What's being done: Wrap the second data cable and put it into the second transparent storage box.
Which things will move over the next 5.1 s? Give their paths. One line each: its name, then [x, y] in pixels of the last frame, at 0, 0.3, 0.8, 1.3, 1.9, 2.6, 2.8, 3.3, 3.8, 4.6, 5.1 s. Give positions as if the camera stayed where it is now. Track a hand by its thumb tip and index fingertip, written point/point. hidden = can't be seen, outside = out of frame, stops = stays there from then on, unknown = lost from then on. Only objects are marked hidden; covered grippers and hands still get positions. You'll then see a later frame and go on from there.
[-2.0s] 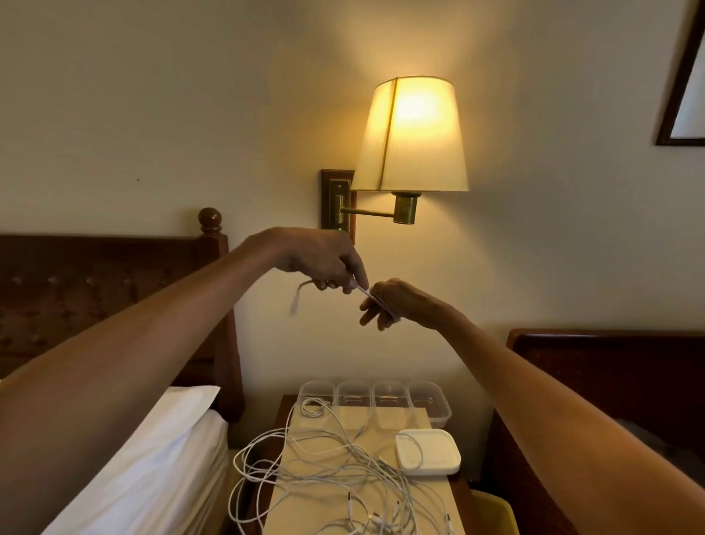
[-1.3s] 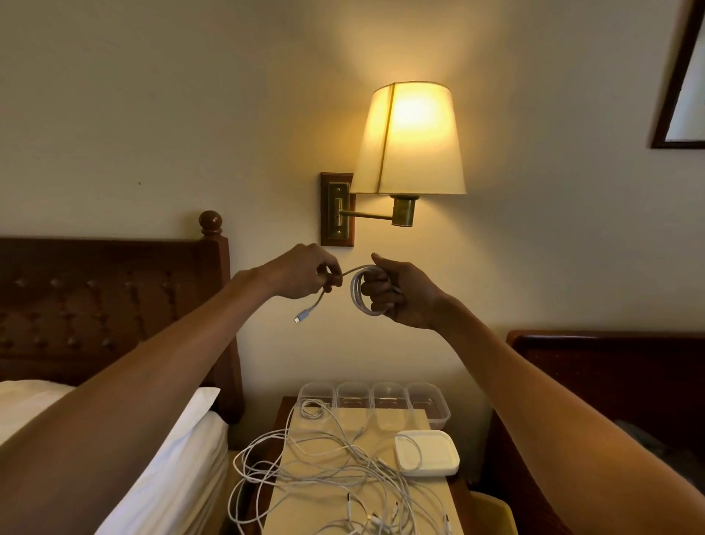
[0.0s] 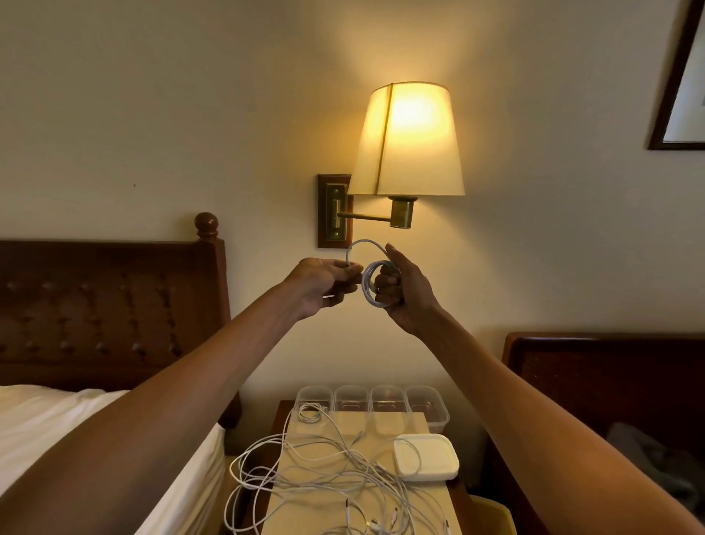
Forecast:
white data cable: [376, 280] [376, 282] [377, 279] [378, 280] [379, 276] [379, 269] [375, 269] [382, 280] [375, 273] [371, 259] [371, 261]
left hand: [356, 272]/[359, 273] [353, 283]/[363, 283] [358, 280]/[367, 279] [351, 272]/[357, 274] [369, 272]/[369, 279] [381, 291]/[376, 287] [378, 288]/[373, 285] [365, 299]/[371, 307] [311, 273]/[322, 277] [344, 268]/[346, 258] [350, 273]/[360, 274]
right hand: [388, 251]/[393, 277] [386, 249]/[390, 277] [387, 247]/[388, 274] [393, 250]/[390, 277] [396, 249]/[386, 273] [397, 248]/[382, 271] [395, 248]/[381, 273] [403, 252]/[390, 273] [393, 249]/[383, 265] [393, 240]/[379, 253] [393, 244]/[371, 261]

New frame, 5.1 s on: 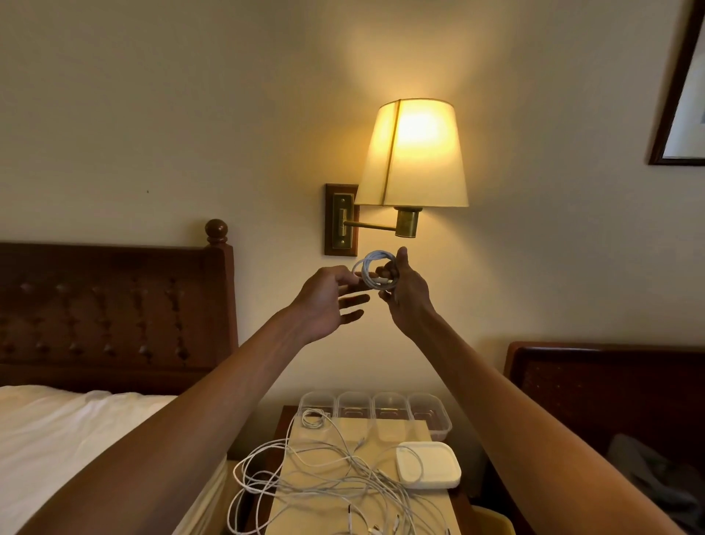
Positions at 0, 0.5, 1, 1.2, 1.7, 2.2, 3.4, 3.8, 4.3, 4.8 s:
white data cable: [378, 269] [366, 281] [363, 290] [360, 287] [352, 279] [351, 290] [318, 400] [312, 412] stops
left hand: [358, 281]/[367, 281] [375, 298]/[375, 299] [371, 319]/[363, 301] [366, 305]/[360, 299] [344, 283]/[346, 286] [338, 294]/[337, 292] [295, 385]/[295, 389] [304, 405]/[304, 402] stops
right hand: [400, 254]/[378, 269] [387, 258]/[367, 277] [381, 264]/[364, 280] [378, 260]/[361, 278] [363, 283]/[362, 288] [362, 301]/[360, 294] [327, 397]/[323, 393] [320, 405]/[318, 404] [317, 408]/[313, 407] [313, 404]/[312, 396]

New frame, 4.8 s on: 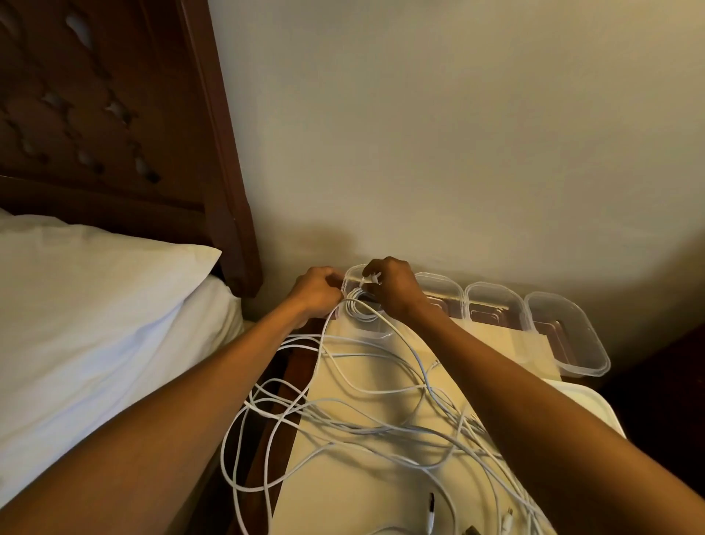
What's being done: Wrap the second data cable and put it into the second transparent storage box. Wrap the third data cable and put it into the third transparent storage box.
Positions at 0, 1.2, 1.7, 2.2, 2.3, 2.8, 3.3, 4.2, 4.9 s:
white data cable: [362, 300] [433, 418] stops
white data cable: hidden [596, 213] hidden hidden hidden outside hidden hidden hidden
tangle of white cables: [389, 436] [389, 436] [461, 490] outside outside outside hidden hidden hidden
left hand: [353, 296]/[350, 281] [559, 190]/[532, 207] unknown
right hand: [367, 285]/[366, 273] [655, 222]/[599, 287] outside unknown

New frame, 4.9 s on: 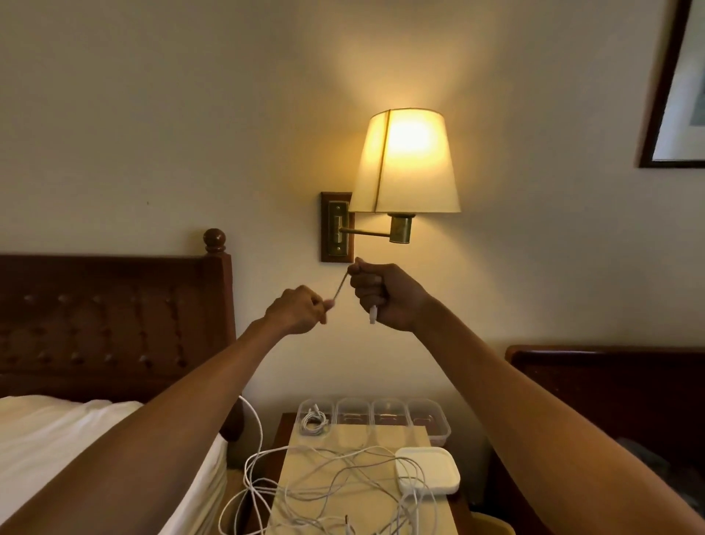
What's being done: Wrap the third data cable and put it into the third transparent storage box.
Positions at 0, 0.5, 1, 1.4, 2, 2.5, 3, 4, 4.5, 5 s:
white data cable: [337, 293] [327, 311] [347, 271] [338, 273] [358, 319] [359, 291] [366, 270] [364, 291] [371, 260] [391, 239]
left hand: [334, 299]/[325, 319] [363, 302]/[364, 311] [347, 255]/[346, 254] [314, 269]/[326, 272] [358, 316]/[368, 330] [345, 268]/[343, 265] [344, 284]/[354, 294] [346, 265]/[351, 262] [344, 267]/[352, 285] [343, 278]/[353, 289]
right hand: [359, 265]/[354, 270] [366, 271]/[357, 275] [358, 272]/[325, 295] [358, 264]/[336, 273] [374, 254]/[368, 255] [359, 283]/[338, 306] [380, 240]/[353, 247] [365, 273]/[345, 295] [378, 230]/[361, 244] [405, 211]/[376, 213]

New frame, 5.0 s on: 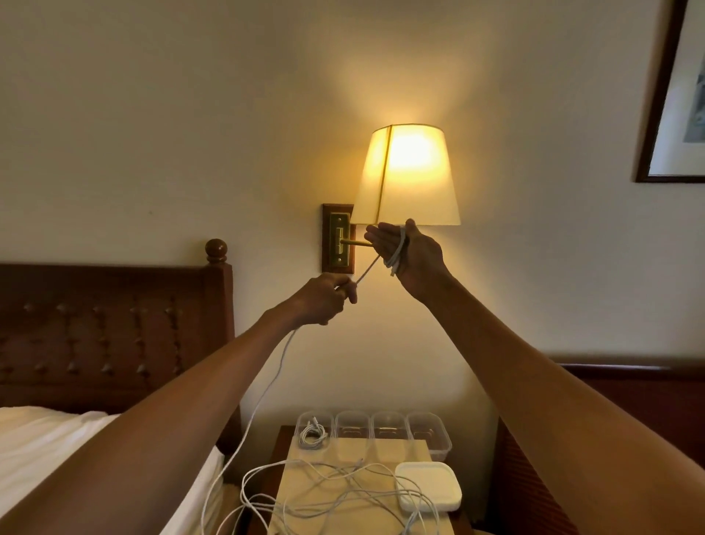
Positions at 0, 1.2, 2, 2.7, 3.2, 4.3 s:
white data cable: [393, 252] [371, 292] [380, 295] [360, 308] [369, 279] [366, 325]
left hand: [345, 290]/[355, 301] [336, 276]/[344, 287] [365, 304]/[365, 310] [346, 271]/[346, 271] [327, 304]/[335, 316] [340, 279]/[343, 278]
right hand: [407, 224]/[378, 226] [377, 267]/[370, 279] [377, 266]/[366, 279] [368, 275]/[363, 299] [381, 247]/[370, 261] [361, 287]/[368, 316]

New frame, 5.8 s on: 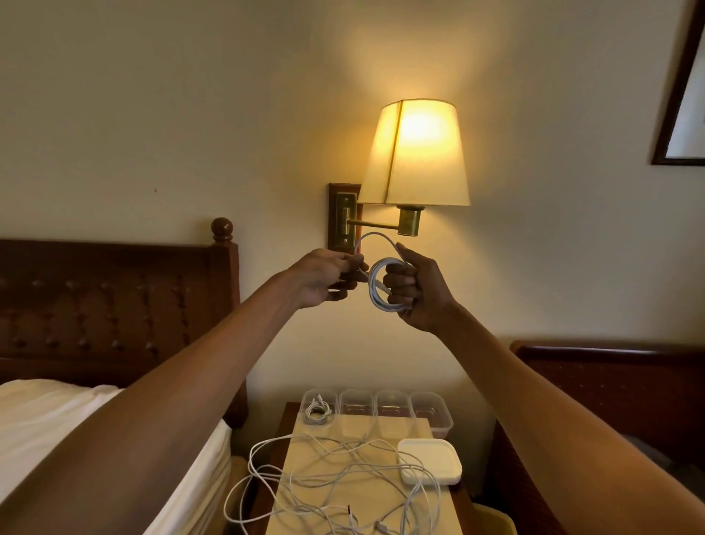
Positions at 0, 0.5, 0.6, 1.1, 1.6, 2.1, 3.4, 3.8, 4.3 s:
white data cable: [387, 282] [385, 281] [387, 281] [387, 275] [396, 273] [397, 276] [378, 263] [376, 269] [370, 274]
left hand: [361, 259]/[367, 270] [363, 260]/[369, 273] [365, 261]/[371, 275] [392, 289]/[385, 287] [385, 305]/[390, 297] [317, 255]/[317, 258] [342, 265]/[352, 262] [359, 279]/[367, 276] [373, 286]/[371, 294]
right hand: [398, 250]/[409, 276] [399, 250]/[404, 277] [402, 249]/[404, 276] [403, 245]/[397, 270] [412, 246]/[404, 266] [412, 248]/[402, 268] [405, 235]/[380, 253] [401, 240]/[380, 264] [395, 247]/[374, 269]

